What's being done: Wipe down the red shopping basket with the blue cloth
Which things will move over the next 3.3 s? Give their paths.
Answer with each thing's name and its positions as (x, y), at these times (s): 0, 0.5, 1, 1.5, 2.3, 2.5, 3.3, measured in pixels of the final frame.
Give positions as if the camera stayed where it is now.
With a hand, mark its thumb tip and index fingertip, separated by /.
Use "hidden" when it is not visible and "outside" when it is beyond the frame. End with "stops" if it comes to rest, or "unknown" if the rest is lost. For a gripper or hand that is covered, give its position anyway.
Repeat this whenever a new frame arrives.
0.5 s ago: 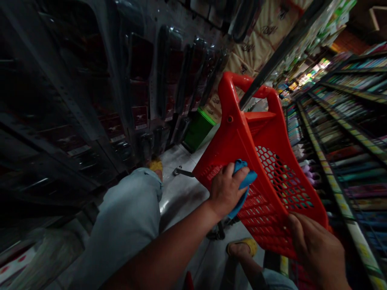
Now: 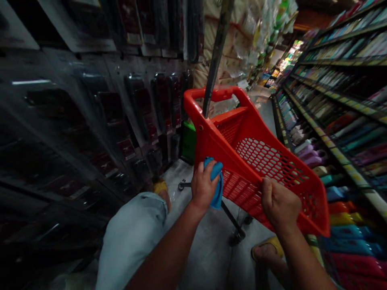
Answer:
red wheeled shopping basket: (254, 161) (261, 170) (260, 177) (258, 175) (334, 179) (324, 175) (334, 189)
blue cloth: (215, 179) (218, 184) (184, 166) (194, 189) (221, 208) (223, 160) (226, 121)
left hand: (216, 174)/(216, 161) (216, 178)/(219, 165) (181, 159)/(169, 146) (189, 180)/(178, 170) (217, 190)/(196, 173) (225, 165)/(230, 145) (238, 129)/(246, 116)
right hand: (266, 181)/(264, 189) (274, 188)/(267, 187) (282, 194)/(273, 195) (292, 191)/(283, 200) (306, 181)/(286, 193) (323, 189)/(305, 207) (355, 210)/(340, 230)

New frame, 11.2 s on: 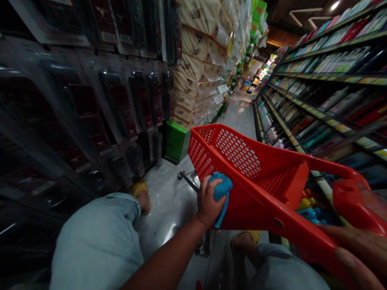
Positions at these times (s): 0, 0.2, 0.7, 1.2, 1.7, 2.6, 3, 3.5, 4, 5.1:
red wheeled shopping basket: hidden (256, 180) (251, 177) (247, 175) (247, 179) (254, 181) (253, 185) (253, 187) (251, 187) (233, 177)
blue cloth: (221, 191) (215, 182) (209, 172) (204, 165) (193, 161) (240, 213) (205, 171) (215, 189) (219, 229) (161, 187)
left hand: (222, 191)/(219, 180) (214, 176)/(210, 166) (208, 170)/(206, 160) (205, 167)/(200, 159) (193, 162)/(189, 154) (234, 213)/(238, 202) (208, 176)/(207, 165) (211, 191)/(212, 184) (214, 222)/(210, 210) (164, 177)/(162, 170)

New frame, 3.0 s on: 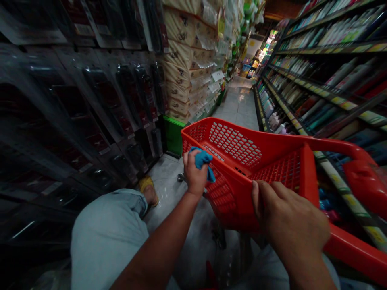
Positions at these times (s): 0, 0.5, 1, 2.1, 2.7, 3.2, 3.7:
red wheeled shopping basket: (248, 171) (248, 172) (246, 173) (229, 165) (215, 158) (218, 162) (222, 161)
blue cloth: (203, 162) (214, 178) (221, 214) (162, 180) (175, 170) (175, 178) (184, 193)
left hand: (205, 166)/(204, 155) (211, 181)/(211, 174) (216, 209)/(211, 198) (164, 171)/(161, 164) (176, 170)/(172, 163) (178, 177)/(172, 169) (187, 193)/(181, 185)
right hand: (257, 185)/(265, 197) (259, 186)/(268, 198) (259, 190)/(270, 202) (220, 173)/(227, 182) (186, 183)/(197, 194) (187, 189)/(197, 201) (190, 186)/(199, 198)

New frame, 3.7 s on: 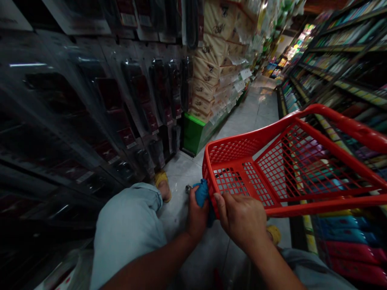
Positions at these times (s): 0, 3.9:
red wheeled shopping basket: (257, 171) (295, 196)
blue cloth: (203, 196) (238, 142)
left hand: (207, 196)/(200, 187) (242, 150)/(236, 140)
right hand: (219, 194)/(224, 207) (326, 247)/(339, 210)

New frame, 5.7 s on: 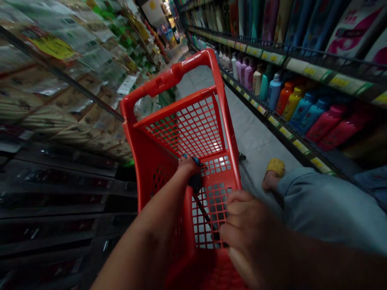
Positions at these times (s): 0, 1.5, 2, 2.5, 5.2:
red wheeled shopping basket: (187, 165) (205, 179) (206, 184) (204, 184) (200, 170)
blue cloth: (194, 169) (224, 179) (229, 247) (236, 281) hidden
left hand: (197, 163)/(191, 158) (226, 190)/(225, 180) (221, 254)/(225, 252) outside/(238, 289) unknown
right hand: (229, 244)/(234, 251) (242, 254)/(248, 266) (244, 255)/(254, 265) (244, 249)/(256, 260) (238, 251)/(254, 265)

